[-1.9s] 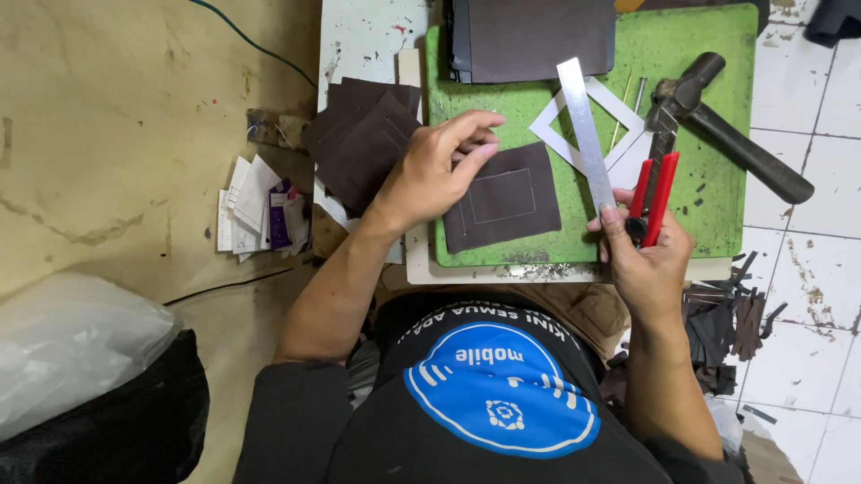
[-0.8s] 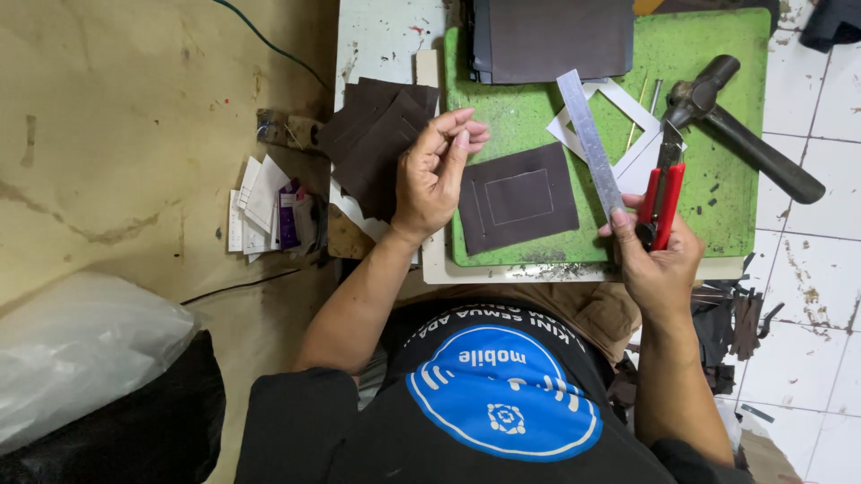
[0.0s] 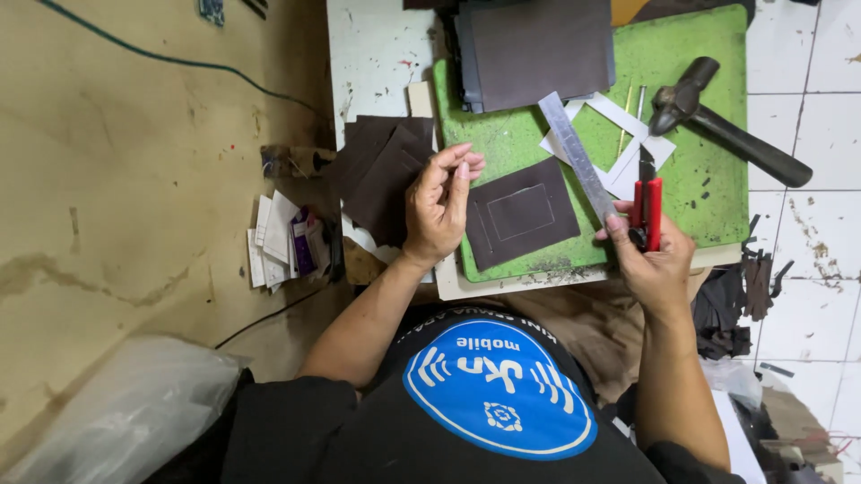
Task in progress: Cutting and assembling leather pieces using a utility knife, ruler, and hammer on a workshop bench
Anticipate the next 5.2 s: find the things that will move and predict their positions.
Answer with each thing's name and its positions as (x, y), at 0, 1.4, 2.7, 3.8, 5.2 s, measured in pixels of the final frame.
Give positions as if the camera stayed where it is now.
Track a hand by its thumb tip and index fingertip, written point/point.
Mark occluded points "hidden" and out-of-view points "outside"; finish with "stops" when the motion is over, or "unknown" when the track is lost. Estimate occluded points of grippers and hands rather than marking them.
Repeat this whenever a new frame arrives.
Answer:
steel ruler: (580, 161) (570, 185) (572, 192) (593, 190) (514, 241)
red utility knife: (647, 203) (638, 212) (641, 211) (678, 216) (569, 269)
brown leather piece with marked rectangle: (521, 212) (521, 212) (521, 212) (536, 224) (537, 204)
left hand: (465, 167)/(471, 146) (475, 176)/(479, 157) (486, 174)/(493, 158) (537, 204)/(534, 196) (524, 253)/(503, 215)
right hand: (608, 217)/(613, 205) (601, 240)/(604, 225) (605, 239)/(606, 229) (628, 247)/(628, 230) (540, 291)/(543, 277)

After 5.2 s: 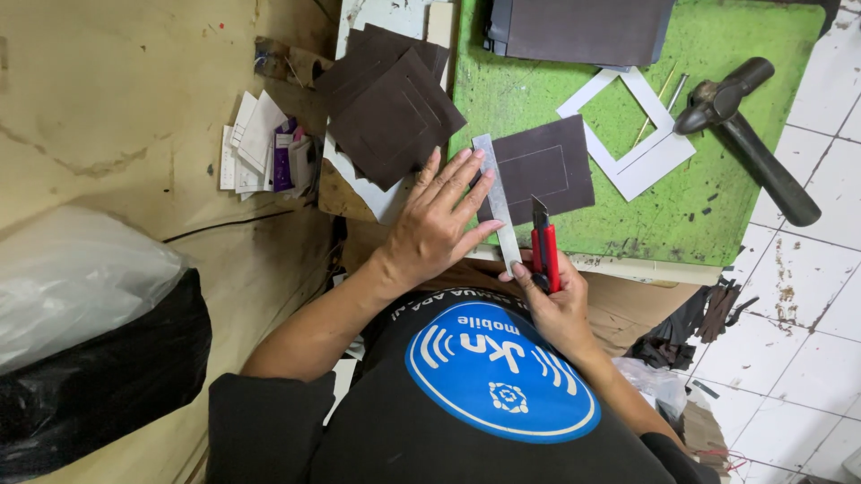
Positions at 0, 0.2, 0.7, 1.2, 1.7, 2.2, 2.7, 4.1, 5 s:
steel ruler: (498, 204) (497, 203) (497, 203) (497, 203) (497, 203) (495, 203) (495, 202) (495, 202) (537, 191)
red utility knife: (545, 247) (544, 246) (543, 246) (545, 248) (560, 250) (554, 246) (529, 221) (517, 224) (594, 235)
left hand: (505, 220)/(494, 174) (506, 221)/(495, 174) (507, 221)/(494, 172) (508, 221)/(495, 174) (507, 220)/(494, 173) (505, 220)/(492, 175) (505, 220)/(491, 173) (502, 217)/(491, 173) (502, 186)/(486, 145)
right hand: (510, 262)/(517, 250) (509, 260)/(515, 250) (512, 261)/(516, 250) (512, 265)/(518, 256) (528, 273)/(537, 262) (517, 266)/(534, 260) (525, 263)/(540, 218) (522, 283)/(519, 224) (545, 247)/(562, 240)

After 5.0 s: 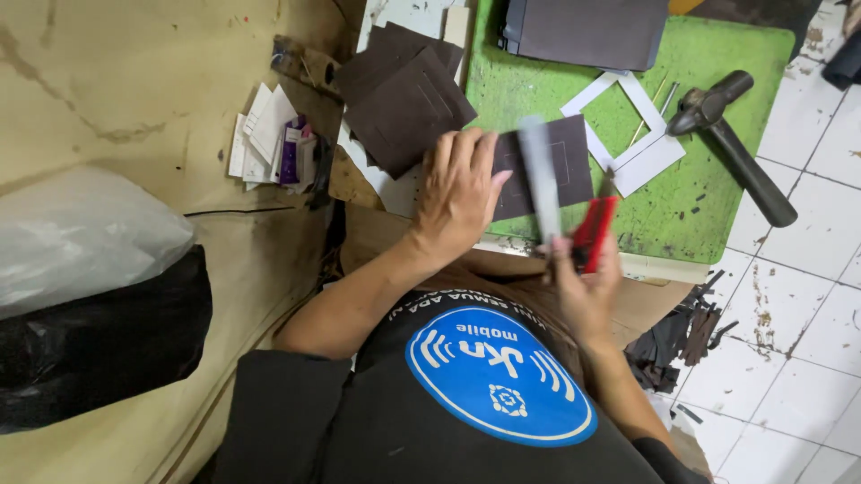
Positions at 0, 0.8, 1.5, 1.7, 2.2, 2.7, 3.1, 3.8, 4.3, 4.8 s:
steel ruler: (542, 184) (598, 191) (525, 197) (504, 193) stops
red utility knife: (596, 226) (632, 229) (565, 240) (544, 235) (549, 233) (549, 231) (548, 232) (554, 239) (573, 236) (545, 208)
brown leather piece with marked rectangle: (534, 167) (524, 186) (533, 158) (527, 157) stops
left hand: (510, 177)/(496, 137) (529, 158)/(541, 142) (505, 180)/(505, 142) (507, 194)/(496, 152) (515, 204)/(503, 154) stops
right hand: (549, 237)/(565, 231) (590, 247)/(599, 235) (523, 256)/(535, 244) (509, 254)/(517, 243) (513, 248)/(519, 240) (516, 245)/(520, 238) (513, 248)/(518, 241) (520, 262)/(532, 247) (536, 248)/(544, 238) (538, 242)/(558, 196)

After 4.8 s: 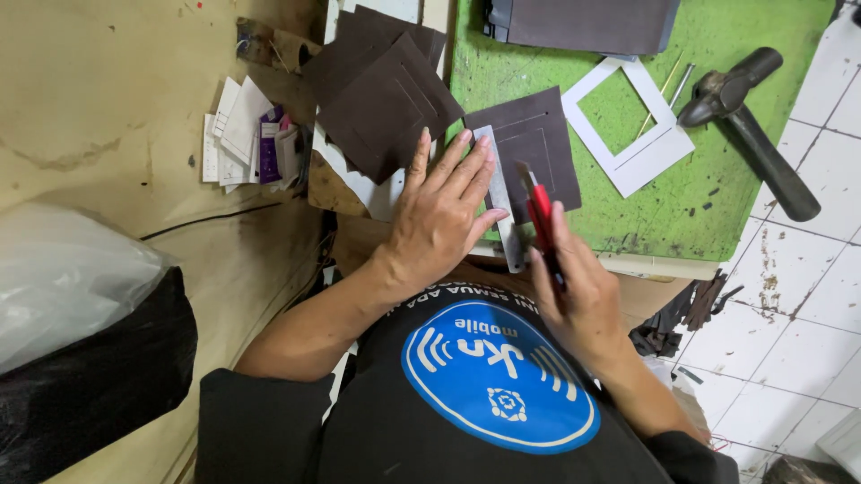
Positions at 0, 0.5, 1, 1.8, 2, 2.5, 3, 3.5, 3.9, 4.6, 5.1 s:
steel ruler: (499, 198) (499, 198) (499, 199) (496, 197) (497, 199) (500, 198) (637, 149) (633, 142) (623, 137) (660, 145) (650, 144)
red utility knife: (541, 218) (521, 194) (515, 183) (526, 236) (525, 239) (546, 239) (700, 215) (694, 206) (684, 201) (706, 214) (694, 211)
brown leather piece with marked rectangle: (522, 156) (522, 157) (523, 158) (521, 158) (521, 159) (524, 159) (534, 174) (412, 115) (417, 125) (556, 162) (556, 162)
left hand: (510, 211)/(494, 159) (507, 211)/(493, 160) (501, 214)/(495, 159) (506, 209)/(492, 159) (507, 210)/(491, 161) (498, 175)/(479, 134) (498, 184)/(498, 173) (400, 93)/(365, 43) (435, 118)/(432, 74) (482, 135)/(467, 101) (377, 83)/(356, 82)
right hand: (534, 254)/(555, 206) (521, 240)/(530, 192) (523, 242)/(524, 187) (535, 293)/(530, 241) (532, 294)/(531, 243) (506, 259)/(529, 255) (627, 213)/(647, 224) (627, 211)/(645, 218) (620, 204)/(643, 213) (631, 219)/(646, 206) (626, 219)/(631, 215)

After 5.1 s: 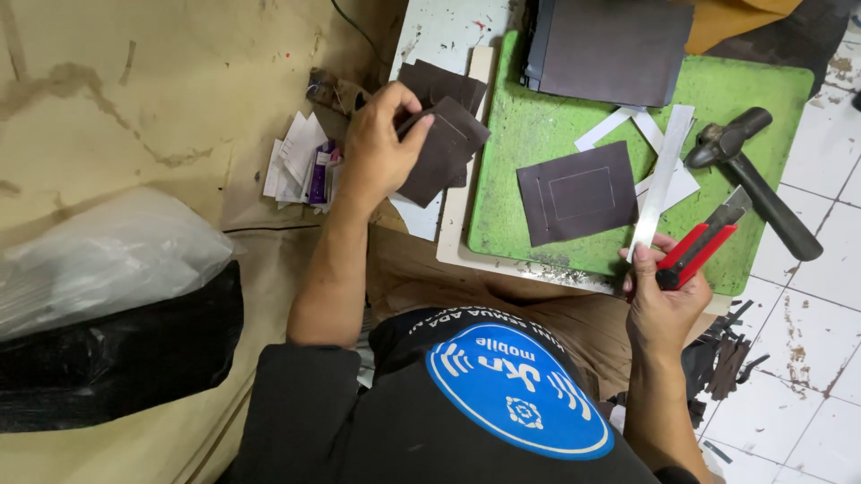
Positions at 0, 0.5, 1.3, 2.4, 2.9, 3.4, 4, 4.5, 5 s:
steel ruler: (661, 181) (654, 182) (651, 188) (646, 188) (641, 192) (564, 222) (518, 222) stops
red utility knife: (702, 241) (695, 241) (695, 246) (690, 247) (686, 252) (616, 272) (567, 267) (568, 260) (568, 259)
brown leather piece with marked rectangle: (577, 194) (577, 194) (577, 194) (577, 194) (577, 194) (579, 194) (560, 181) stops
brown leather piece with marked rectangle: (439, 148) (427, 154) (414, 163) stops
brown leather piece with punched holes: hidden hidden (425, 112) (427, 113) (420, 105) (413, 96) stops
left hand: (430, 118)/(414, 116) (405, 137)/(403, 126) (412, 121)/(403, 107) (412, 127)/(422, 118) (468, 124)/(467, 81) (530, 190)/(520, 176) (511, 213)/(510, 186) (524, 224)/(516, 183) (527, 225)/(517, 182)
right hand: (640, 246)/(645, 244) (635, 246)/(641, 244) (637, 249)/(638, 248) (630, 250)/(643, 240) (626, 257)/(638, 247) (578, 280)/(590, 265) (530, 276)/(542, 262) stops

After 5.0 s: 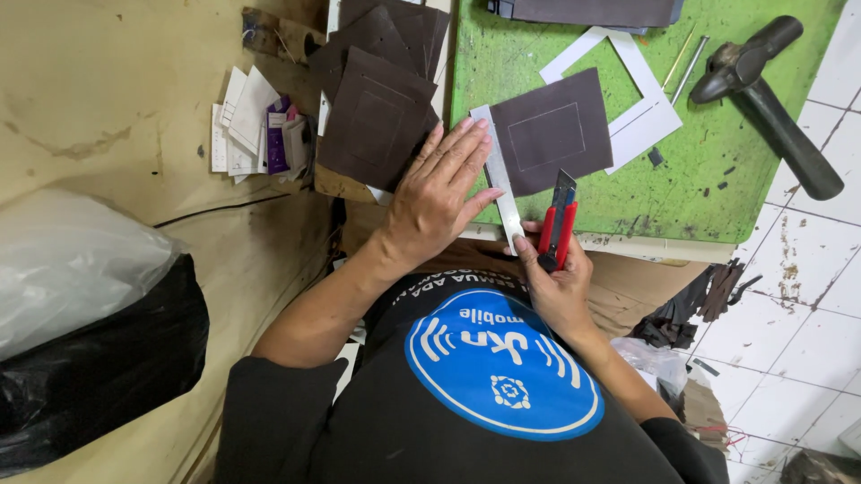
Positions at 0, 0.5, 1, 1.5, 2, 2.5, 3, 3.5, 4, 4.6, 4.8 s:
red utility knife: (557, 223) (556, 223) (556, 224) (556, 224) (567, 227) (532, 191) (517, 168) (510, 157) (509, 161) (525, 213) (525, 217)
right hand: (514, 238)/(526, 221) (516, 237)/(526, 222) (519, 238)/(527, 223) (519, 238)/(528, 224) (527, 243)/(544, 227) (523, 235)/(544, 185) (515, 220)/(525, 164) (519, 220)/(513, 160) (523, 225)/(516, 163) (537, 280)/(538, 217) (532, 280)/(538, 224)

